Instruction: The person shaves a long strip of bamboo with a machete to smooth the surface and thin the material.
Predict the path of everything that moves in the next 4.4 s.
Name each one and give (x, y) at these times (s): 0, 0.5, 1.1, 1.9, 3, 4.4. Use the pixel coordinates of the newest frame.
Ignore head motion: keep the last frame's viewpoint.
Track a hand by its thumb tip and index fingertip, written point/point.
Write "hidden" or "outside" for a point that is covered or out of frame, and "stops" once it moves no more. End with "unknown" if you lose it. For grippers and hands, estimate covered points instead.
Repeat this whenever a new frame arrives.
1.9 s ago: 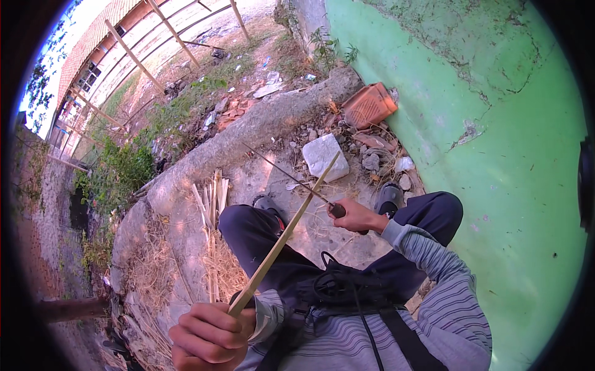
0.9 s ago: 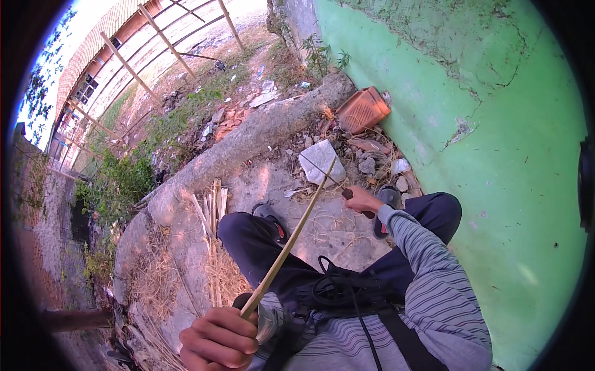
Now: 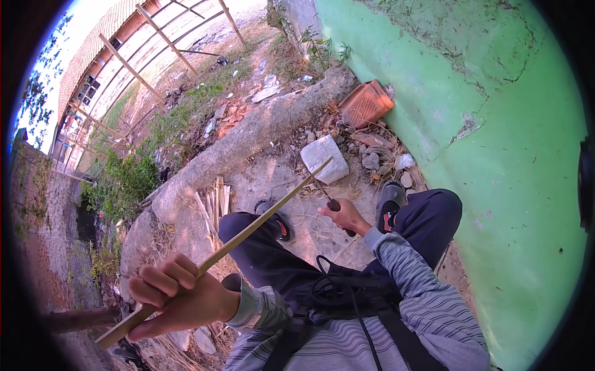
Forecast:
long thin bamboo strip: (238, 238) (238, 240) (235, 235) (228, 239) (241, 247) (223, 241)
machete with dark handle: (324, 193) (296, 175) (284, 186) (331, 180) (295, 186) (289, 176)
left hand: (132, 342)/(160, 300) (140, 341)/(168, 307) (134, 334)/(161, 302) (134, 329)/(162, 297) (147, 346)/(199, 320) (137, 329)/(162, 297)
right hand: (321, 213)/(333, 216) (314, 211)/(323, 212) (310, 216)/(318, 215) (333, 205)/(337, 208) (325, 218)/(332, 214) (313, 214)/(321, 212)

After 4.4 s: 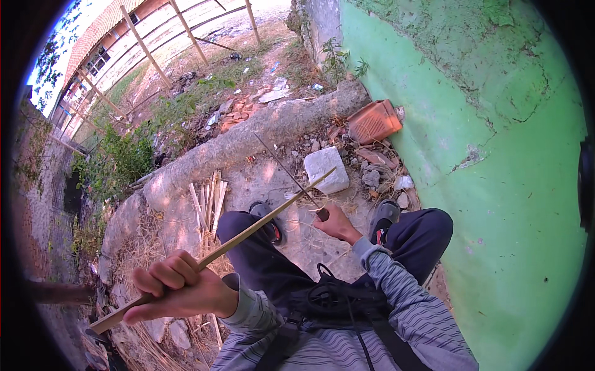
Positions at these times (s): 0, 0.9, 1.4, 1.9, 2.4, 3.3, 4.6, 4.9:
long thin bamboo strip: (238, 238) (240, 224) (229, 176) (231, 207) (229, 210) (228, 212) (240, 212) (235, 209)
machete with dark handle: (295, 181) (340, 188) (299, 168) (277, 175) (288, 172) (300, 173) stops
left hand: (129, 325)/(161, 292) (113, 295)/(153, 265) (77, 206)/(121, 188) (93, 256)/(133, 241) (97, 268)/(136, 250) (97, 264)/(134, 249) (124, 287)/(151, 271) (117, 281)/(147, 266)
right hand: (314, 222)/(322, 220) (338, 212)/(342, 214) (305, 208)/(315, 215) (307, 204)/(317, 219) (313, 200)/(321, 217) (320, 197)/(327, 214) (312, 219)/(318, 219) (311, 217)/(318, 216)

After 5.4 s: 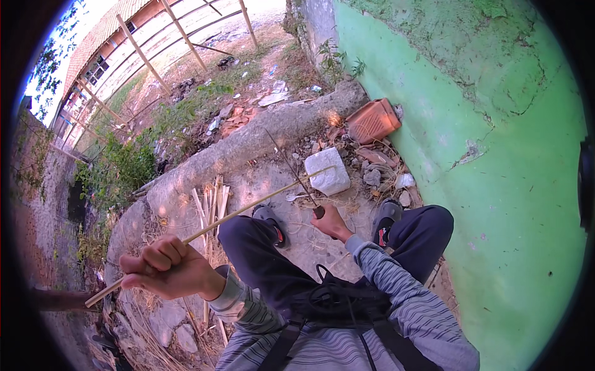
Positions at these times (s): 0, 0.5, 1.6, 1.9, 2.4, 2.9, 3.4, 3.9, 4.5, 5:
long thin bamboo strip: (230, 216) (230, 214) (253, 251) (261, 253) (257, 251) (256, 245) (250, 241) (248, 241) (244, 239) (255, 231)
machete with dark handle: (298, 179) (315, 185) (291, 189) (275, 206) (241, 228) (251, 210) (277, 196) (302, 184) (351, 167) (361, 135)
left hand: (122, 286)/(149, 272) (122, 286)/(148, 271) (145, 344)/(188, 315) (158, 346)/(196, 319) (186, 314)/(197, 313) (177, 291)/(191, 306) (164, 280)/(179, 300) (165, 280)/(179, 301) (136, 289)/(152, 296) (151, 303)/(165, 305)
right hand: (312, 218)/(318, 217) (321, 215)/(328, 216) (316, 230)/(323, 229) (316, 245)/(323, 241) (306, 260)/(305, 251) (305, 251)/(311, 243) (313, 232)/(320, 228) (321, 218)/(328, 216) (340, 181)/(337, 190) (342, 157)/(340, 161)

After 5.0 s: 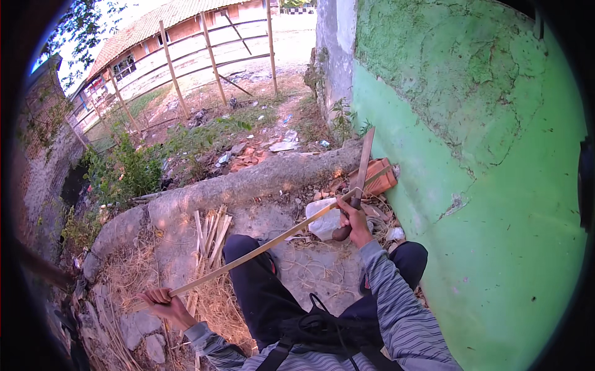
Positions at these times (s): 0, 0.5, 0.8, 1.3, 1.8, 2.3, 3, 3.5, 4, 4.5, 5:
long thin bamboo strip: (259, 249) (308, 219) (324, 213) (349, 186) (334, 179) (339, 180) stops
machete with dark handle: (360, 184) (368, 159) (367, 160) (376, 166) (318, 182) (323, 177) (304, 194) (304, 191) (311, 187) (309, 189) (307, 194)
left hand: (139, 294)/(153, 301) (212, 300)/(214, 309) (276, 244)/(269, 240) (323, 218)/(313, 225) (312, 213)/(303, 224) (310, 209)/(308, 221) (325, 225)/(309, 226) (320, 229)/(308, 230) (320, 229)/(305, 229) (318, 231)/(304, 231) (316, 233)/(302, 232)
right hand: (341, 200)/(340, 204) (351, 183)/(354, 189) (351, 186)/(354, 192) (364, 189)/(364, 191) (334, 212)/(343, 212) (339, 209)/(347, 202) (329, 222)/(336, 215) (331, 217)/(336, 211) (335, 216)/(337, 209) stops

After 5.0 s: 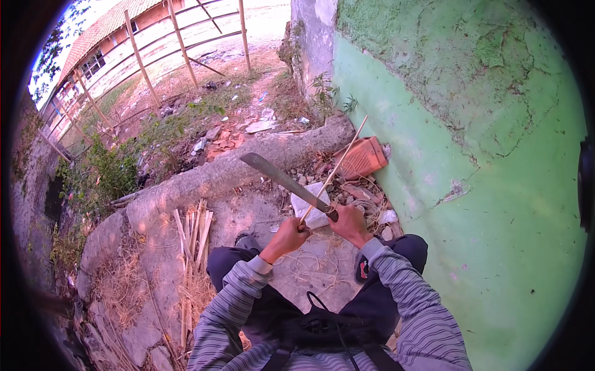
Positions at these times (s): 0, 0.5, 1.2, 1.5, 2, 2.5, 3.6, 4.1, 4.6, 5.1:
long thin bamboo strip: (333, 173) (330, 174) (330, 180) (320, 180) (327, 174) (331, 174) (331, 172) (327, 173) (323, 183) (323, 180)
machete with dark handle: (296, 187) (293, 191) (336, 150) (286, 199) (289, 189) (302, 175) (294, 185) (323, 174) (340, 180) (344, 179)
left hand: (310, 232)/(295, 233) (306, 235)/(293, 235) (304, 242)/(291, 242) (301, 229)/(292, 237) (304, 219)/(300, 226) (316, 233)/(302, 230) (311, 233)/(303, 232) (309, 218)/(302, 233) (302, 215)/(306, 226) (300, 216)/(299, 223)
right hand: (332, 214)/(333, 205) (330, 215)/(332, 205) (349, 189)/(355, 188) (323, 223)/(326, 215) (317, 217)/(323, 210) (326, 212)/(329, 203) (335, 206)/(336, 197) (332, 194)/(336, 197) (340, 188)/(350, 181) (343, 192)/(349, 177)

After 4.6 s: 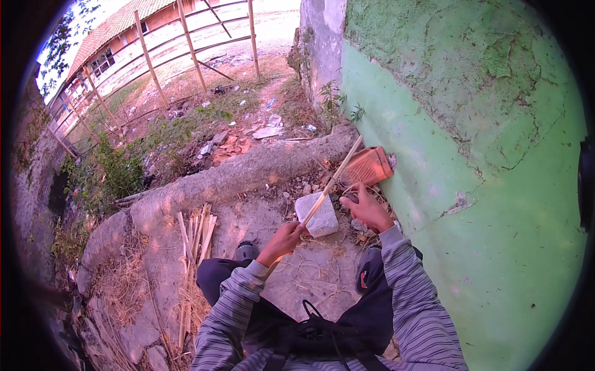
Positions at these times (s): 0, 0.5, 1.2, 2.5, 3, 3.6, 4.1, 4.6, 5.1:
long thin bamboo strip: (324, 193) (325, 189) (325, 188) (331, 191) (317, 182) (307, 178) (320, 182) (298, 175) (312, 171)
machete with dark handle: (342, 190) (346, 190) (340, 186) (330, 195) (330, 192) (359, 197) (349, 193) (353, 200) (364, 188)
left hand: (303, 224)/(306, 235) (301, 225)/(300, 232) (301, 226)/(301, 235) (308, 226)/(304, 233) (298, 219)/(293, 226) (288, 215)/(285, 224) (299, 221)/(295, 229) (282, 216)/(279, 226) (292, 215)/(292, 227)
right hand: (342, 198)/(352, 191) (345, 202)/(351, 188) (346, 197)/(347, 184) (328, 204)/(343, 190) (342, 217)/(351, 205) (377, 223)/(380, 210) (362, 218)/(366, 205) (373, 226)/(375, 212) (373, 212)/(382, 201)

